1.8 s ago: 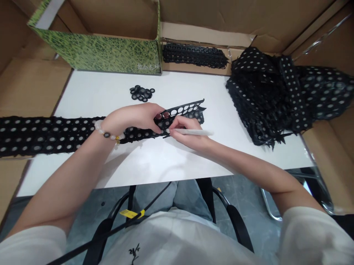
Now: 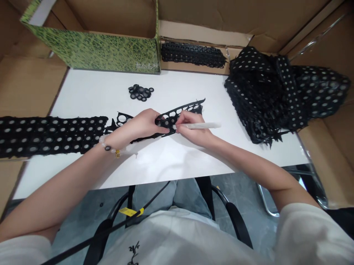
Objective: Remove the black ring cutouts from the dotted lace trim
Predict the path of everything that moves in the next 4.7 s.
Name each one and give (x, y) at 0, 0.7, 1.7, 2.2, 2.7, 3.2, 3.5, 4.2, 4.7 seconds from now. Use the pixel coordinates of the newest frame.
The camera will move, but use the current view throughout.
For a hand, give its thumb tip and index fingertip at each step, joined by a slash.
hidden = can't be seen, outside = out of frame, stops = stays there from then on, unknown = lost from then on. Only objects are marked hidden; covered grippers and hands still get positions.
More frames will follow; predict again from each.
black perforated strip: (161, 122) (160, 122) (161, 121) (159, 118) (161, 120) (161, 121) (160, 119) (158, 109) (159, 115)
white pen-shaped tool: (197, 126) (200, 121) (195, 125) (200, 119) (200, 120) (198, 123) (194, 126) (214, 102) (207, 114)
left hand: (170, 132)/(158, 130) (167, 132)/(161, 129) (172, 130)/(164, 130) (167, 126)/(161, 125) (171, 130)/(162, 130) (172, 129)/(164, 129) (172, 129)/(164, 128) (168, 118)/(161, 114) (167, 125)/(163, 114)
right hand: (179, 128)/(180, 128) (182, 126)/(183, 125) (177, 127)/(178, 128) (182, 124)/(183, 123) (181, 125)/(182, 125) (180, 126)/(181, 126) (177, 127)/(178, 127) (189, 107)/(191, 109) (182, 117)/(185, 119)

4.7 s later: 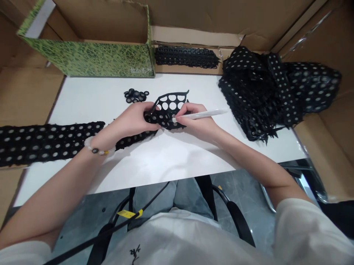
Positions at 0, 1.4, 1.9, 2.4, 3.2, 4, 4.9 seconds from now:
white pen-shaped tool: (201, 115) (193, 123) (193, 123) (199, 119) (193, 124) (198, 118) (201, 118)
left hand: (163, 127)/(159, 117) (169, 126)/(160, 127) (168, 126)/(157, 127) (168, 127)/(161, 121) (170, 126)/(163, 124) (172, 127)/(166, 122) (169, 123)/(165, 120)

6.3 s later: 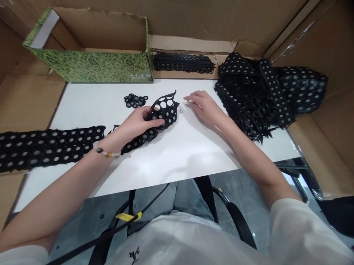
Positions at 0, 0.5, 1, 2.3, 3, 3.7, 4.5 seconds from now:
black perforated strip: (154, 120) (150, 125) (134, 123) (139, 122) (138, 121) (150, 130) (137, 122)
white pen-shaped tool: (192, 105) (195, 111) stops
left hand: (167, 122)/(160, 117) (144, 97)/(138, 88) (172, 127)/(162, 131) (170, 129)/(163, 137) (164, 125)/(163, 131) (163, 119)/(157, 128) (165, 128)/(162, 132)
right hand: (191, 105)/(182, 103) (175, 117)/(185, 117) (169, 127)/(172, 128) (171, 126)/(176, 130) (167, 126)/(171, 126) (171, 122)/(174, 122) (171, 137)/(168, 127)

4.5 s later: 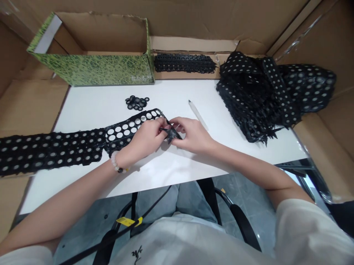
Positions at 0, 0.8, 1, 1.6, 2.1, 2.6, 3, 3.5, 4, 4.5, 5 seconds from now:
black perforated strip: (138, 124) (139, 124) (140, 123) (150, 130) (156, 118) (146, 120) (157, 127) (156, 130) (150, 124) (151, 123) (159, 135)
left hand: (166, 130)/(164, 134) (166, 132)/(162, 135) (165, 130)/(158, 135) (141, 103)/(140, 100) (172, 131)/(163, 135) (175, 130)/(162, 137) (160, 118)/(157, 129) (167, 126)/(163, 133) (170, 130)/(163, 139) (169, 130)/(161, 139) (159, 128)/(153, 135)
right hand: (173, 138)/(169, 128) (175, 135)/(174, 134) (174, 133)/(173, 131) (174, 127)/(181, 123) (172, 129)/(177, 128) (169, 130)/(172, 129) (171, 123)/(174, 123) (176, 125)/(176, 124) (174, 138)/(174, 131) (172, 137)/(177, 137) (173, 134)/(177, 133)

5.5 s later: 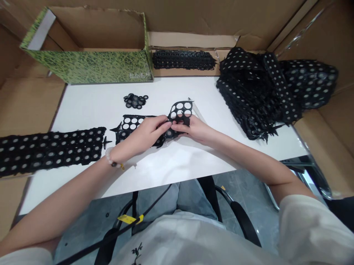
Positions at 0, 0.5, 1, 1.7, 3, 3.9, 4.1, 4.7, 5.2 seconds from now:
black perforated strip: (158, 129) (155, 130) (164, 123) (158, 126) (155, 127) (163, 123) (164, 123) (163, 127) (165, 123)
left hand: (172, 125)/(165, 133) (133, 97)/(136, 103) (169, 124)/(156, 130) (146, 112)/(144, 121) (132, 99)/(124, 110) (170, 132)/(157, 138) (173, 131)/(162, 139) (151, 120)/(145, 128) (172, 129)/(161, 136)
right hand: (167, 131)/(174, 126) (173, 128)/(174, 124) (176, 127)/(176, 118) (180, 127)/(179, 119) (178, 129)/(181, 118) (174, 134)/(174, 126) (174, 134)/(172, 122) (178, 130)/(176, 123) (180, 130)/(178, 120)

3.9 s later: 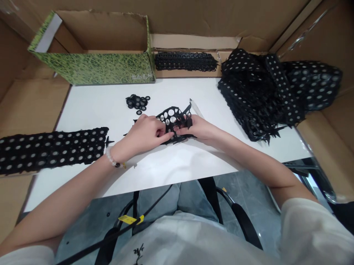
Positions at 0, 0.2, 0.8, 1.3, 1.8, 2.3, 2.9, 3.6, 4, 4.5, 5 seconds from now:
black perforated strip: (165, 124) (166, 124) (164, 128) (167, 123) (167, 125) (168, 127) (170, 129) (171, 124) (173, 121) (174, 122) (172, 125)
left hand: (171, 133)/(158, 139) (174, 132)/(163, 139) (153, 120)/(147, 128) (173, 130)/(163, 136) (159, 124)/(155, 130) (126, 95)/(129, 101) (162, 123)/(150, 133) (159, 124)/(153, 131) (146, 110)/(139, 117) (170, 127)/(160, 133) (128, 97)/(131, 102)
right hand: (175, 135)/(176, 127) (176, 135)/(174, 123) (180, 130)/(177, 124) (182, 131)/(179, 121) (182, 131)/(179, 121) (185, 129)/(180, 118) (174, 132)/(174, 125) (174, 128)/(176, 121) (182, 126)/(183, 117) (179, 126)/(181, 117) (183, 127)/(183, 118)

